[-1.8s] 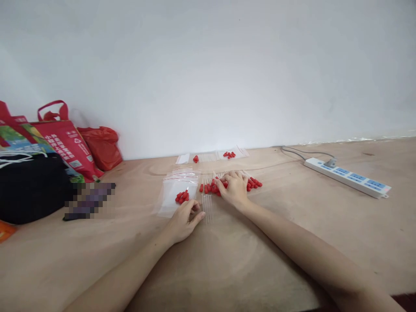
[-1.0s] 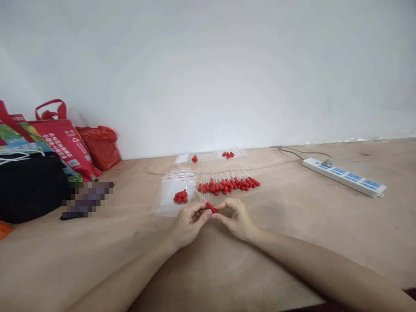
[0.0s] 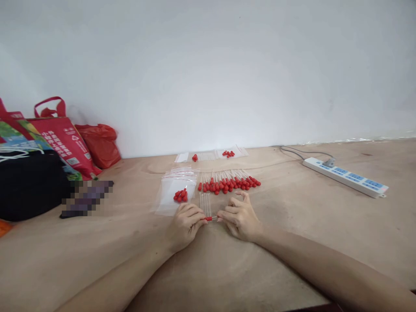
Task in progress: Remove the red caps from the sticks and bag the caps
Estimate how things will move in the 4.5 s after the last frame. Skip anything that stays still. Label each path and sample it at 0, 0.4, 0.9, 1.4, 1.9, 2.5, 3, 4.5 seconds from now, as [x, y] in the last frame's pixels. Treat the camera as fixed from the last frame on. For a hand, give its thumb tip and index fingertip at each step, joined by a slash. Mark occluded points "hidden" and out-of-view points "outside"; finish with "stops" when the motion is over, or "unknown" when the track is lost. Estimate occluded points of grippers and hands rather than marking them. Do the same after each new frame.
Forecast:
red rubber cap: [207, 219] [207, 219] [192, 206] [169, 189] [174, 196] stops
clear glass stick: [219, 218] [219, 219] [225, 203] [220, 199] [211, 206] [211, 208] hidden hidden
red rubber cap: hidden hidden hidden hidden hidden hidden [214, 185] [187, 205]
left hand: [207, 219]/[207, 223] [205, 220]/[206, 226] [189, 206]/[194, 204] [172, 191]/[167, 189] [171, 191]/[170, 191] [202, 204]/[201, 206] [218, 187]/[218, 185] [193, 207]/[195, 209]
right hand: [220, 217]/[219, 220] [220, 218]/[219, 221] [230, 206]/[223, 204] [226, 201]/[219, 203] [208, 212]/[210, 210] [224, 197]/[224, 200] [227, 194]/[228, 198] [229, 203]/[227, 204]

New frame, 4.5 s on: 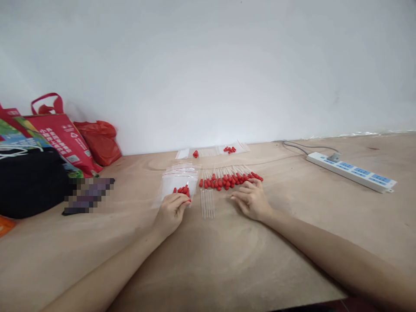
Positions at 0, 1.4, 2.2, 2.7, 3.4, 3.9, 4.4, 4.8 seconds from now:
clear glass stick: [231, 199] [215, 204] hidden hidden hidden hidden hidden hidden
red rubber cap: hidden hidden [222, 185] [218, 189] [207, 211] [209, 215] [209, 215] [195, 206]
clear glass stick: hidden hidden hidden [214, 180] [220, 209] [220, 214] [221, 214] [227, 201]
left hand: [194, 204]/[197, 206] [205, 212]/[202, 209] [209, 225]/[202, 218] [207, 211]/[206, 210] [208, 212]/[210, 210] [207, 216]/[208, 221] [206, 216]/[208, 221] [196, 208]/[198, 213]
right hand: [231, 200]/[228, 201] [214, 219]/[213, 201] [220, 185]/[221, 185] [224, 193]/[221, 192] [221, 210]/[217, 208] [223, 214]/[220, 215] [223, 214]/[222, 215] [228, 204]/[228, 208]

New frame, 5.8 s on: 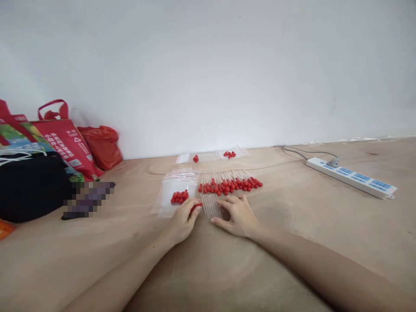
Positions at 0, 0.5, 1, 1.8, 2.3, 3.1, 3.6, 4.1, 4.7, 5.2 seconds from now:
red rubber cap: [197, 205] [183, 195] [174, 193] [174, 193] [174, 193] [174, 193] [174, 193] hidden hidden hidden
red rubber cap: [201, 188] [201, 188] [201, 188] [202, 201] [203, 211] [208, 217] [192, 213] [174, 187] [173, 191] hidden
clear glass stick: hidden hidden hidden hidden [217, 207] [220, 217] [228, 205] [225, 202] [220, 207] hidden
left hand: [199, 206]/[202, 208] [187, 196]/[188, 192] [175, 187]/[172, 188] [203, 184]/[197, 190] [200, 210]/[198, 210] [207, 215]/[209, 218] [194, 212]/[197, 214] [172, 189]/[171, 182] [180, 190]/[179, 189] [211, 191]/[208, 188]
right hand: [213, 220]/[218, 208] [214, 218]/[217, 206] [216, 216]/[217, 206] [219, 214]/[218, 204] [219, 211]/[217, 193] [220, 216]/[216, 218] [228, 206]/[224, 207] [230, 203]/[227, 203] [216, 219]/[220, 207] [216, 221]/[217, 204]

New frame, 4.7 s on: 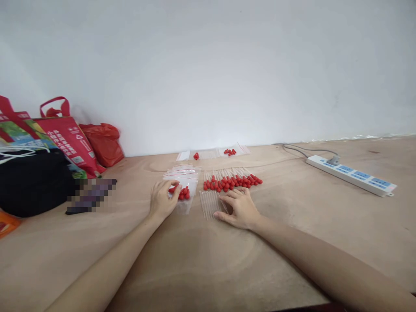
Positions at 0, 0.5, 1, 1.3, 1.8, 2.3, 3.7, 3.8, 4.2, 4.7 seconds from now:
red rubber cap: hidden [204, 182] [200, 178] [200, 194] [206, 205] [208, 212] [173, 183] [173, 187] hidden hidden
clear glass stick: hidden hidden [208, 173] [213, 187] [219, 204] [220, 212] [225, 199] [222, 202] [220, 204] hidden
clear glass stick: hidden hidden hidden [200, 176] [200, 176] [200, 176] [200, 176] [200, 176] [200, 176] [203, 167]
left hand: [180, 187]/[180, 186] [211, 188]/[208, 185] [197, 180]/[197, 174] [194, 197]/[191, 190] [203, 209]/[206, 202] [208, 212]/[209, 220] [180, 185]/[176, 183] [182, 183]/[177, 184] [199, 182]/[192, 186] [198, 181]/[195, 183]
right hand: [215, 215]/[219, 204] [215, 216]/[217, 200] [217, 209]/[219, 198] [220, 205]/[221, 184] [221, 205]/[216, 203] [220, 211]/[220, 213] [229, 201]/[225, 201] [225, 203]/[223, 202] [215, 216]/[220, 203] [221, 202]/[222, 188]

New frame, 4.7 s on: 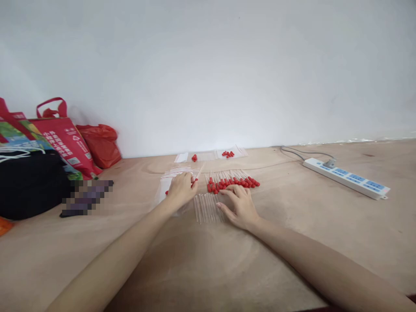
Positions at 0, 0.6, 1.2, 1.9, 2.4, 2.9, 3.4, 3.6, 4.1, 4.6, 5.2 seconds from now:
red rubber cap: [194, 181] [206, 210] [207, 216] [183, 192] hidden hidden hidden hidden hidden hidden hidden
clear glass stick: [201, 170] [218, 210] [218, 215] [224, 197] [224, 202] [220, 207] hidden hidden hidden hidden hidden
red rubber cap: hidden hidden hidden hidden hidden [210, 184] [203, 178] [203, 200] [207, 211] [208, 215] [186, 202]
clear glass stick: hidden hidden hidden hidden hidden hidden [209, 167] [218, 194] [220, 209] [220, 214] [228, 202]
left hand: [196, 183]/[193, 186] [209, 212]/[209, 209] [205, 214]/[207, 220] [180, 196]/[186, 190] [187, 186]/[184, 184] [215, 180]/[208, 184] [203, 181]/[200, 186] [201, 201]/[198, 202] [207, 213]/[209, 206] [207, 213]/[207, 218] [184, 203]/[189, 200]
right hand: [219, 204]/[220, 191] [218, 211]/[213, 210] [220, 214]/[218, 216] [230, 201]/[223, 200] [228, 202]/[223, 201] [217, 209]/[221, 206] [227, 197]/[226, 188] [224, 201]/[223, 185] [218, 211]/[215, 209] [220, 214]/[217, 215] [232, 203]/[227, 201]

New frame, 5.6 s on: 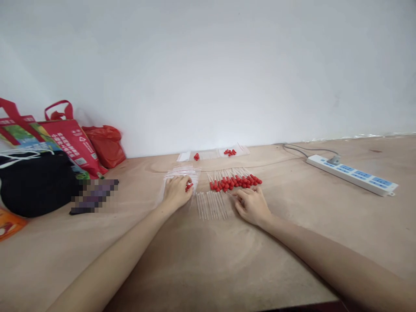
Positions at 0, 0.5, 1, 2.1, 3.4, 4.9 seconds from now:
clear glass stick: [232, 198] [226, 205] hidden hidden hidden hidden
red rubber cap: hidden [213, 184] [208, 181] [212, 214] hidden hidden
clear glass stick: hidden hidden [212, 171] [223, 213] [230, 205] hidden
red rubber cap: hidden hidden hidden [212, 185] [212, 185] [213, 210]
clear glass stick: hidden hidden hidden [209, 176] [209, 176] [225, 209]
left hand: [191, 186]/[191, 185] [217, 183]/[211, 186] [208, 184]/[206, 187] [213, 214]/[211, 216] [205, 183]/[200, 186] [215, 211]/[216, 209]
right hand: [238, 200]/[231, 198] [223, 213]/[225, 202] [228, 203]/[228, 191] [225, 213]/[223, 213] [231, 205]/[229, 202] [227, 209]/[222, 208]

